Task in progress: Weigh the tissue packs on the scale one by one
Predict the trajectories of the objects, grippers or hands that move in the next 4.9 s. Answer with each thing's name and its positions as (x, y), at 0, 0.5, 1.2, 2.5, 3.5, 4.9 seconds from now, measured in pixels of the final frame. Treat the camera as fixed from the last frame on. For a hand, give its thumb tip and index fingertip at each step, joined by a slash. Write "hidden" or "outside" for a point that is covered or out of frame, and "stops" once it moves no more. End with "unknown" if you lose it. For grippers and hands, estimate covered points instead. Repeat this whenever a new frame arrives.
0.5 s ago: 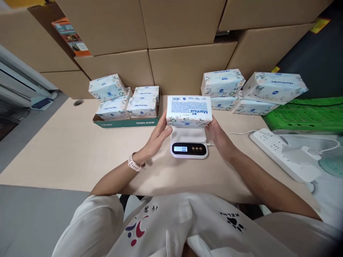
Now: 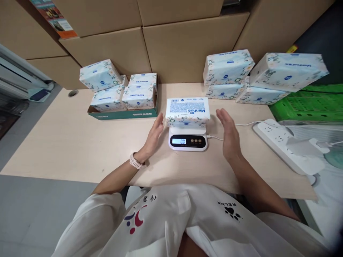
floral Manhua tissue pack: (187, 111) (187, 111) (187, 111) (187, 111) (251, 63) (296, 46)
left hand: (163, 123)/(163, 111) (156, 122)/(163, 116) (154, 121)/(162, 116) (153, 121)/(162, 116) (219, 86)/(217, 55) unknown
right hand: (226, 121)/(219, 109) (234, 118)/(220, 112) (237, 117)/(219, 113) (234, 119)/(216, 115) (264, 83)/(267, 72) outside

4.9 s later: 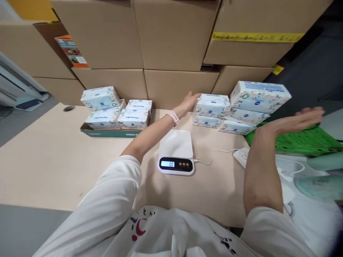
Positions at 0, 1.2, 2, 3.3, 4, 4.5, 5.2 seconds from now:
floral Manhua tissue pack: (133, 119) (131, 113) (177, 137) (180, 135) stops
right hand: (319, 113)/(309, 102) (133, 107)/(139, 102) (191, 142)/(188, 128) (215, 146)/(208, 136) (213, 147)/(205, 137) (213, 146)/(203, 139) (212, 146)/(202, 139)

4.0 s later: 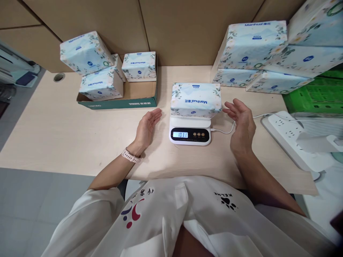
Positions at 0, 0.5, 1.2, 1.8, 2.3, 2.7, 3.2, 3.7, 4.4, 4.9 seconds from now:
floral Manhua tissue pack: (196, 99) (196, 99) (196, 99) (196, 99) (237, 95) (268, 91) (274, 94) stops
floral Manhua tissue pack: (101, 84) (101, 84) (101, 84) (101, 84) (101, 84) (101, 84) (101, 84) (108, 86) (188, 93) (191, 102)

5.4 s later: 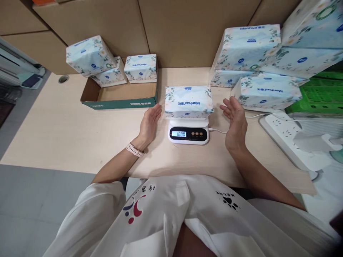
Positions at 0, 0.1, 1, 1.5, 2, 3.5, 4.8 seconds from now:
floral Manhua tissue pack: (189, 101) (189, 101) (189, 101) (189, 101) (189, 101) (294, 69) (290, 71)
left hand: (150, 107)/(160, 104) (150, 106)/(160, 104) (150, 105)/(161, 103) (150, 104)/(161, 101) (149, 105)/(159, 100) (283, 80)/(255, 61) (100, 60)/(103, 57)
right hand: (239, 111)/(228, 97) (238, 111)/(227, 98) (235, 112)/(220, 100) (219, 121)/(213, 99) (219, 120)/(213, 99) (317, 76)/(315, 74) (236, 67)/(225, 64)

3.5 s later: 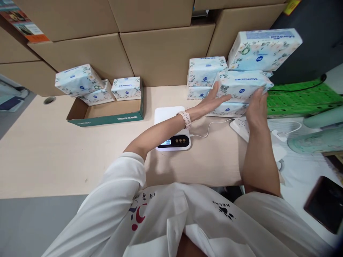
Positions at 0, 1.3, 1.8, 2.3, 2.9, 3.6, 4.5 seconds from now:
floral Manhua tissue pack: (126, 89) (126, 89) (125, 90) (121, 90) (166, 111) (171, 112) (171, 112)
left hand: (234, 94)/(216, 81) (90, 84)/(93, 82) unknown
right hand: (258, 90)/(259, 88) (197, 87)/(192, 85) (129, 80)/(133, 84) (124, 82)/(129, 82) (182, 106)/(178, 102) (209, 124)/(207, 110) (209, 125)/(203, 112)

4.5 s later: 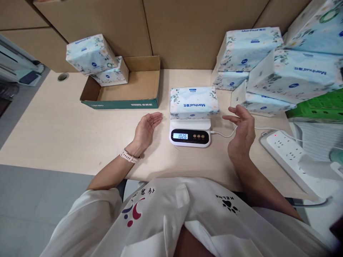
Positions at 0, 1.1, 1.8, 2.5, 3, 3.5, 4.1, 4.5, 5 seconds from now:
floral Manhua tissue pack: (194, 102) (194, 102) (277, 59) (328, 42) stops
floral Manhua tissue pack: (91, 54) (91, 54) (91, 54) (91, 54) (97, 49) (106, 42) (192, 105) stops
left hand: (150, 114)/(160, 114) (152, 112)/(161, 113) (235, 77)/(236, 57) (197, 26)/(194, 3) unknown
right hand: (242, 123)/(237, 106) (226, 119)/(221, 104) unknown

